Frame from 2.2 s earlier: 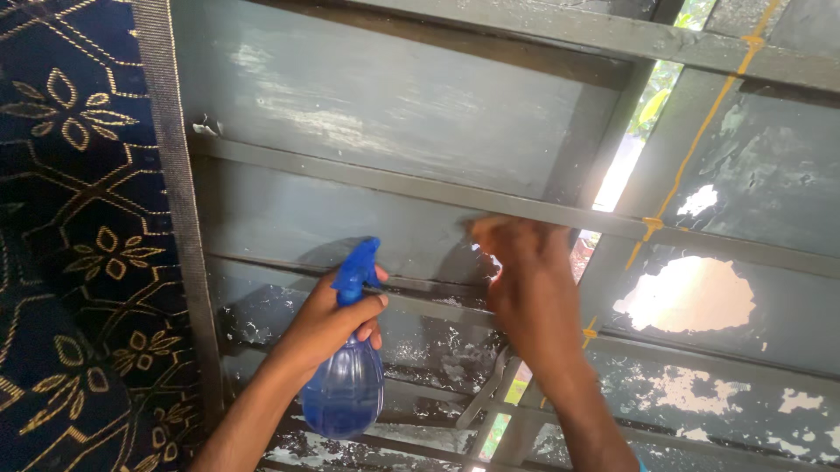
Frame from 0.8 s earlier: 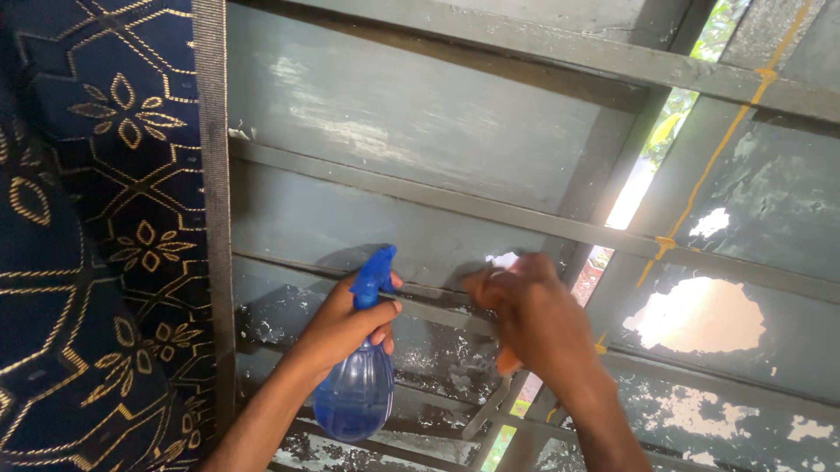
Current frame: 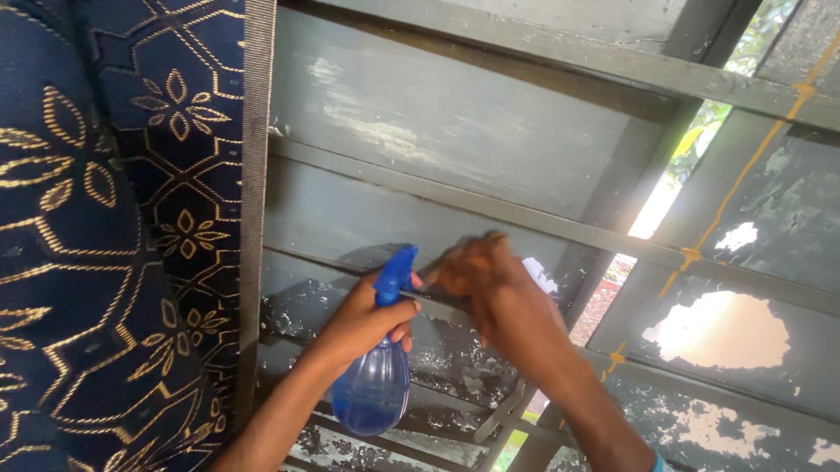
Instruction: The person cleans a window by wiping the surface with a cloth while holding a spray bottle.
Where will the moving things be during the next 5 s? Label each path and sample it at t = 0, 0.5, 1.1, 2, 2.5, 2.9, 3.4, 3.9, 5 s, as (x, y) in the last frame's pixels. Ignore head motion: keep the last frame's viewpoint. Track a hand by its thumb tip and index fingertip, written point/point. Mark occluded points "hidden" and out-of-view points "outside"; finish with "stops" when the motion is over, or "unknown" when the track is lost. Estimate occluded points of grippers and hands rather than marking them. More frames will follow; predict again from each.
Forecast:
blue spray bottle: (375, 357) (344, 354) (323, 340) (308, 340) (307, 339) (309, 336) stops
orange cloth: (462, 273) (458, 267) (421, 243) (381, 245) (449, 240) (407, 256) (380, 241) (382, 235) (431, 240)
left hand: (418, 308)/(419, 290) (386, 302)/(387, 281) (360, 292)/(363, 272) (345, 289)/(350, 270) (345, 291)/(349, 271) (346, 290)/(351, 270) (346, 290)/(350, 269) (347, 290)/(353, 269) (344, 291)/(352, 262)
right hand: (478, 302)/(452, 265) (471, 283)/(456, 266) (433, 272)/(411, 237) (391, 265)/(373, 240) (459, 253)/(452, 230) (416, 274)/(406, 263) (387, 257)/(370, 236) (392, 260)/(375, 240) (438, 262)/(426, 238)

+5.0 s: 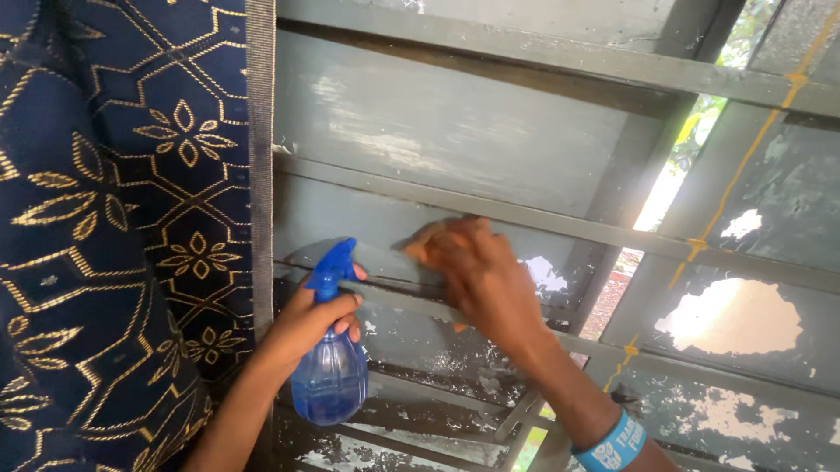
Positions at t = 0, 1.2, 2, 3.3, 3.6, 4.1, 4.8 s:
orange cloth: (440, 248) (392, 236) (385, 243) (451, 230) (479, 233) (503, 241) (547, 258)
right hand: (447, 269)/(434, 246) (409, 273)/(389, 253) (404, 288)/(373, 263) (473, 285)/(452, 235) (498, 277)/(480, 231) (526, 281)/(504, 243) (539, 292)/(540, 239)

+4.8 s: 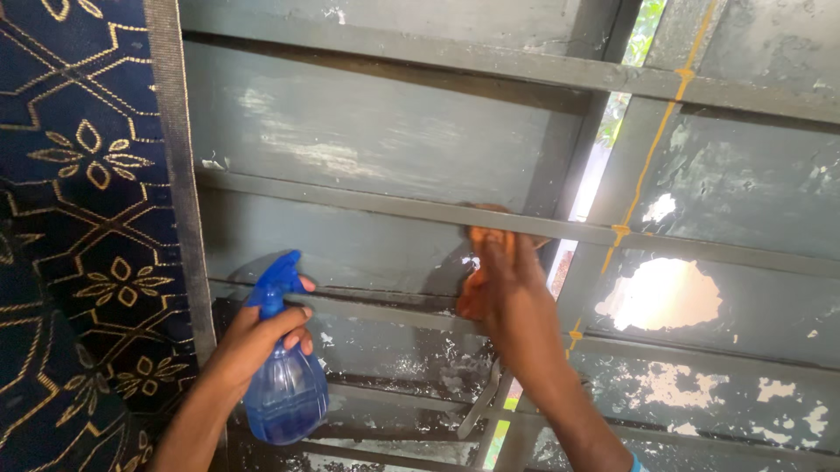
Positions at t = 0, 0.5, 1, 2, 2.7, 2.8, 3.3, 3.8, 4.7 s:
orange cloth: (487, 256) (491, 275) (482, 282) (421, 285) (345, 256) (337, 275) (425, 275) (439, 264) (466, 266)
right hand: (482, 289)/(478, 237) (493, 301)/(496, 247) (489, 309)/(476, 279) (428, 310)/(411, 293) (375, 298)/(341, 259) (367, 304)/(331, 282) (445, 299)/(419, 279) (469, 300)/(441, 276) (481, 305)/(467, 274)

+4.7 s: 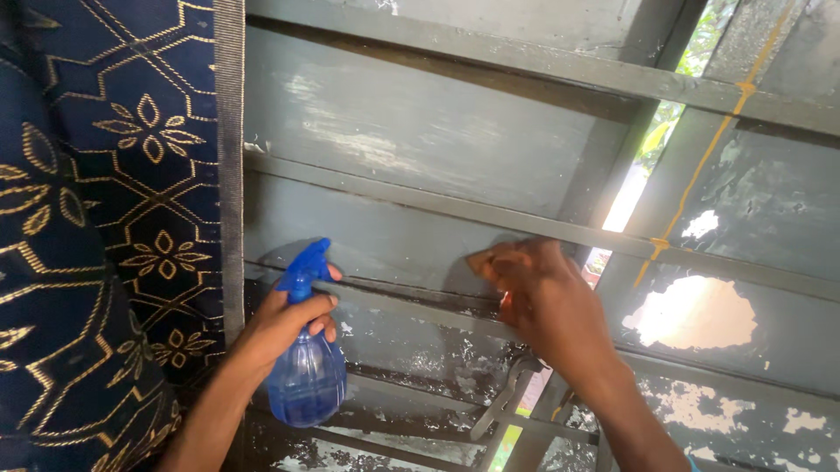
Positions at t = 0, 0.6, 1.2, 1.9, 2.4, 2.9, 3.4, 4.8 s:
blue spray bottle: (306, 349) (306, 349) (306, 349) (309, 348) (307, 352) (342, 357) (497, 284) (454, 269)
orange cloth: (499, 267) (489, 270) (466, 288) (402, 276) (429, 262) (425, 271) (415, 312) hidden
left hand: (333, 302)/(341, 275) (330, 304)/(336, 269) (334, 302)/(340, 269) (332, 302)/(338, 273) (334, 304)/(342, 280) (395, 292)/(402, 270) (576, 201)/(569, 198) (518, 188)/(508, 189)
right hand: (511, 308)/(499, 276) (507, 297)/(495, 280) (482, 312)/(466, 295) (424, 313)/(384, 284) (450, 282)/(430, 257) (445, 284)/(423, 266) (491, 286)/(462, 281) (440, 316)/(446, 278)

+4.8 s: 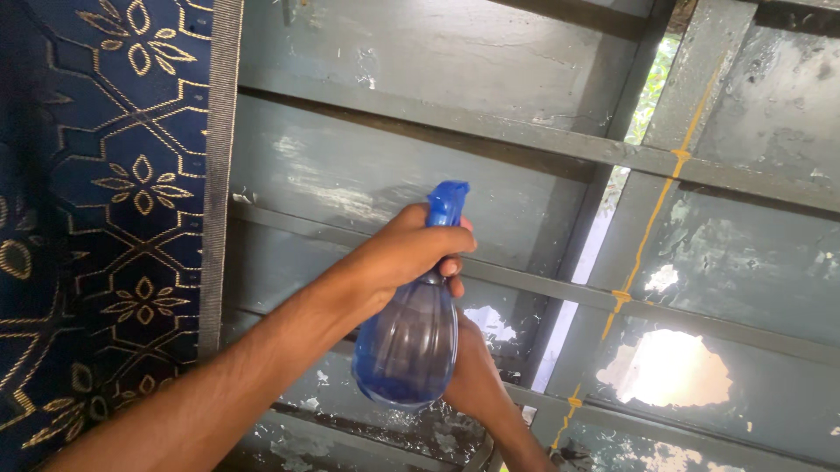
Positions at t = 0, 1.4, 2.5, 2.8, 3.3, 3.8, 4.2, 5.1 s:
blue spray bottle: (413, 315) (291, 291) (257, 307) (301, 312) (332, 308) (314, 301) stops
orange cloth: hidden (398, 326) (397, 327) (398, 330) (399, 333) (408, 317) (482, 202) (485, 203)
left hand: (473, 239)/(466, 240) (337, 212)/(336, 208) (302, 236)/(307, 220) (345, 256)/(352, 236) (372, 248)/(380, 230) (352, 251)/(362, 233) stops
right hand: (407, 363)/(415, 325) (417, 340)/(396, 319) (419, 341)/(400, 321) (418, 342)/(397, 323) (411, 341)/(395, 323) (424, 338)/(411, 317) (497, 215)/(482, 185) (501, 229)/(476, 206)

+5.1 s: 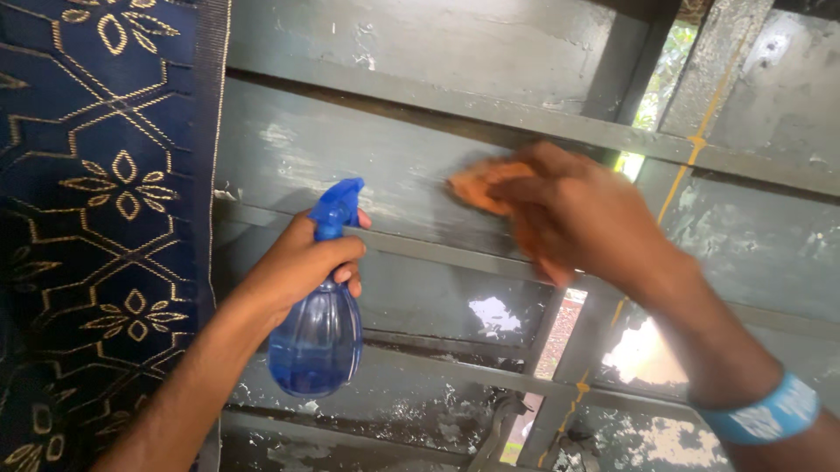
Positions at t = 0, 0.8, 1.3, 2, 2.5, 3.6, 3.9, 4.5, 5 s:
orange cloth: (505, 194) (510, 191) (510, 202) (511, 201) (511, 202) (487, 206) (481, 189) (486, 196) (469, 203)
right hand: (523, 220)/(496, 197) (524, 211)/(505, 190) (519, 235)/(508, 205) (527, 223)/(510, 203) (522, 229)/(509, 202) (501, 241)/(487, 215) (497, 205)/(479, 186) (499, 215)/(484, 196) (484, 227)/(469, 204)

